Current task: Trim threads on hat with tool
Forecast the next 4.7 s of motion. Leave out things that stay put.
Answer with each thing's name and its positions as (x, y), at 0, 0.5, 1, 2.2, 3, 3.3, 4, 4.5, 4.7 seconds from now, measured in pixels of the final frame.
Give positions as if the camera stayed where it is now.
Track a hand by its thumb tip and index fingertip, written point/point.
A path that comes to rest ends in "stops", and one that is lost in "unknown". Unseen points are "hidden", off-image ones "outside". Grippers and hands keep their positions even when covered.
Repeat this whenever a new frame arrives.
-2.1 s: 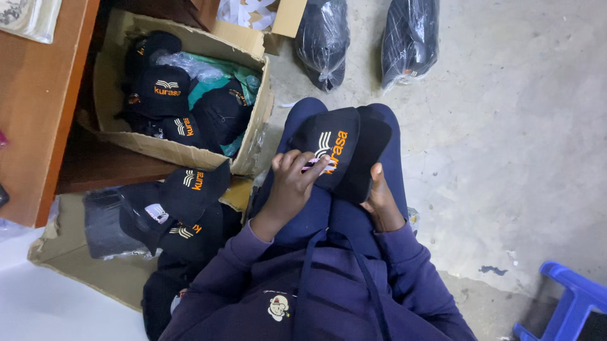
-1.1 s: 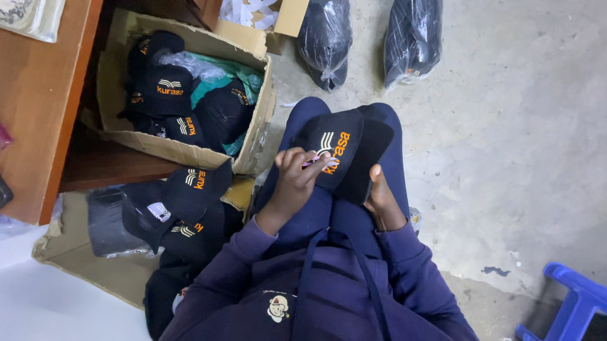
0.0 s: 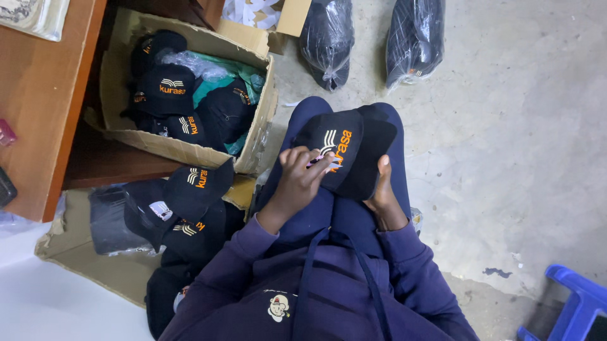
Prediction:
black kurasa cap: (344, 152) (343, 154) (345, 154) (346, 156) (345, 156) (344, 156) (339, 140) stops
left hand: (328, 175)/(335, 163) (325, 169)/(335, 162) (322, 180)/(329, 167) (324, 175)/(329, 167) (322, 175)/(328, 167) (322, 175)/(329, 168) (326, 169)/(325, 155) stops
right hand: (389, 160)/(343, 156) (388, 156)/(347, 153) (396, 153)/(360, 142) (401, 152)/(361, 143) (394, 154)/(366, 143) (394, 154)/(359, 143) (362, 199)/(352, 157) (354, 206)/(352, 154) (353, 206)/(352, 151)

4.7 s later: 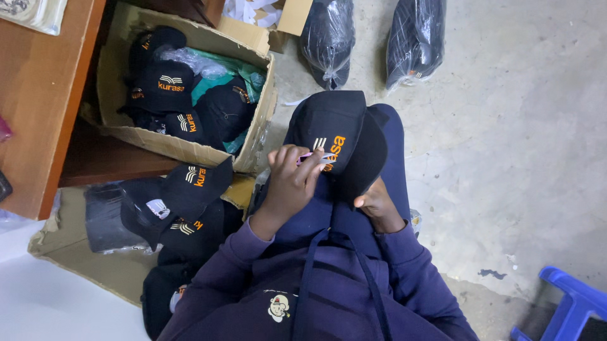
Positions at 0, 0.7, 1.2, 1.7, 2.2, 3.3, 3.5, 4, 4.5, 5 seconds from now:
black kurasa cap: (338, 142) (335, 142) (335, 141) (338, 133) (150, 182) (150, 206) stops
black kurasa cap: (369, 116) (369, 116) (369, 116) (369, 116) (369, 116) (339, 129) (327, 145) (349, 155) (365, 157) (351, 161)
small pink thread snips: (316, 158) (319, 162) (312, 158) (333, 197) hidden hidden hidden (293, 139) (308, 143) (315, 147)
left hand: (325, 171)/(324, 157) (329, 173)/(326, 158) (323, 166)/(323, 157) (353, 199)/(348, 171) (201, 180)/(202, 178) (174, 220)/(170, 226) (206, 178)/(217, 169) (302, 143)/(304, 119) (308, 152)/(308, 130) (329, 163)/(317, 136)
right hand: (352, 207)/(352, 151) (346, 207)/(346, 154) (351, 204)/(350, 156) (354, 181)/(349, 186) (365, 162)/(389, 149) (381, 164)/(378, 151) (378, 170)/(373, 155) (422, 185)/(380, 163) (431, 169)/(396, 149) (388, 196)/(361, 174)

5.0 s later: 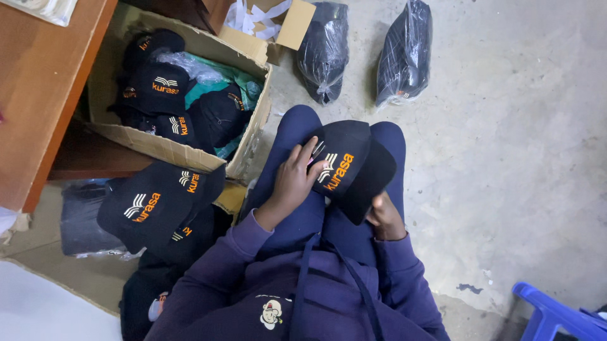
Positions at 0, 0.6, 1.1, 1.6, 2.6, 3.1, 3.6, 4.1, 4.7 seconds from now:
small pink thread snips: (315, 153) (320, 178) (318, 177) (319, 177) (318, 177) (319, 178) (322, 181) (316, 178) (315, 178)
left hand: (327, 169)/(317, 142) (320, 191)/(326, 178) (320, 188)/(323, 177) (323, 187)/(326, 177) (318, 188)/(320, 177) (319, 191)/(321, 179) (326, 194)/(329, 180) (318, 187)/(323, 175) (318, 186)/(323, 176)
right hand: (382, 204)/(356, 182) (395, 173)/(360, 160) (386, 169)/(347, 156) (382, 187)/(351, 164) (394, 170)/(355, 160) (397, 162)/(354, 161) (393, 164)/(352, 158) (395, 163)/(356, 158) (395, 165)/(357, 158)

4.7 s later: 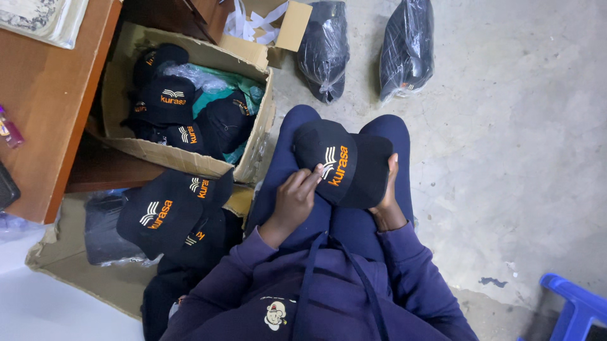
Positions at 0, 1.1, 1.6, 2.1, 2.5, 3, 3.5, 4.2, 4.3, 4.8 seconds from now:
right hand: (397, 159)/(360, 154) (382, 171)/(349, 152) (387, 169)/(347, 157) (389, 161)/(349, 153) (388, 164)/(350, 154) (385, 168)/(350, 156) (380, 164)/(345, 155) (388, 156)/(359, 155) (388, 155)/(361, 155) (390, 150)/(367, 153)

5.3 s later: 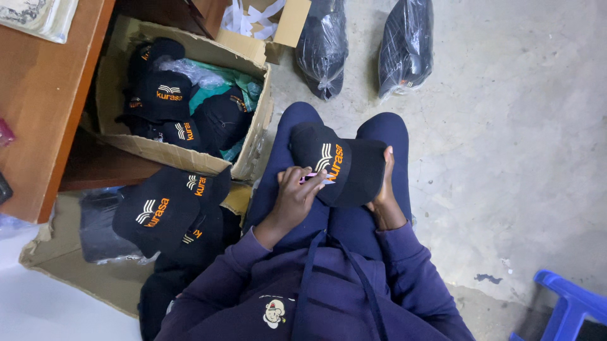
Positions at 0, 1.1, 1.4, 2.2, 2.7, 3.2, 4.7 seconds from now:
black kurasa cap: (338, 165) (340, 160) (339, 151) stops
small pink thread snips: (317, 179) (307, 169) (315, 167) (322, 170) stops
left hand: (323, 192)/(327, 179) (314, 180)/(315, 165) (323, 180)/(326, 166) (329, 181)/(328, 167) (330, 184)/(331, 171) stops
right hand: (388, 148)/(364, 152) (382, 173)/(360, 159) (369, 195)/(351, 153) (368, 196)/(353, 158) (371, 196)/(350, 157) (368, 195)/(354, 155) (369, 190)/(351, 154)

